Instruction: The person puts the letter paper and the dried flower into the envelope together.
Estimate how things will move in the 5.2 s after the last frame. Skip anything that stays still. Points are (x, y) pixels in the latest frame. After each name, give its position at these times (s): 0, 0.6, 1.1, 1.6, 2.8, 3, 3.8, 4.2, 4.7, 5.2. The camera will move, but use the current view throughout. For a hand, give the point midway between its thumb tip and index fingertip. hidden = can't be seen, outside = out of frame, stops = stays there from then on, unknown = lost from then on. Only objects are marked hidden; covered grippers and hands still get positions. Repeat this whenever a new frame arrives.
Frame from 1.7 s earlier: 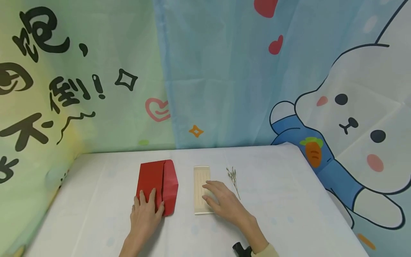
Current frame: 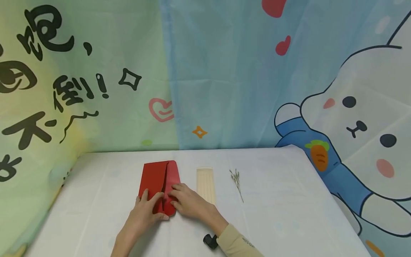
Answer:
cream folded letter paper: (206, 190) (205, 189) (204, 189) (204, 192) (197, 189) (191, 188) (175, 187) (170, 188) (166, 188) (164, 188)
right hand: (181, 194) (210, 183) (212, 184) (215, 185) (213, 179) (207, 179) (192, 177) (184, 178) (177, 180) (175, 181)

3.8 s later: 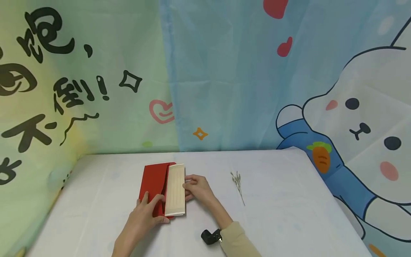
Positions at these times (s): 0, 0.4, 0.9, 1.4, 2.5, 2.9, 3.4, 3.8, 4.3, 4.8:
cream folded letter paper: (175, 190) (171, 191) (167, 190) (165, 190) hidden hidden hidden hidden hidden hidden
right hand: (193, 180) (185, 181) (178, 182) (176, 183) (186, 186) (208, 185) (233, 182) (246, 180) (246, 181) (244, 184)

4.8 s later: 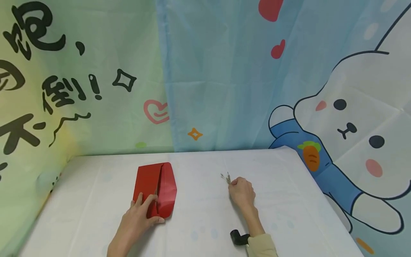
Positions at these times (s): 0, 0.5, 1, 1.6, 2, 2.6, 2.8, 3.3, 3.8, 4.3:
dried flower sprig: (229, 183) (216, 184) (194, 187) (175, 188) (168, 185) (161, 184) (160, 185) hidden hidden hidden
right hand: (239, 183) (224, 185) (204, 188) (185, 188) (179, 187) (170, 184) (169, 184) (169, 185) (174, 185) (175, 187)

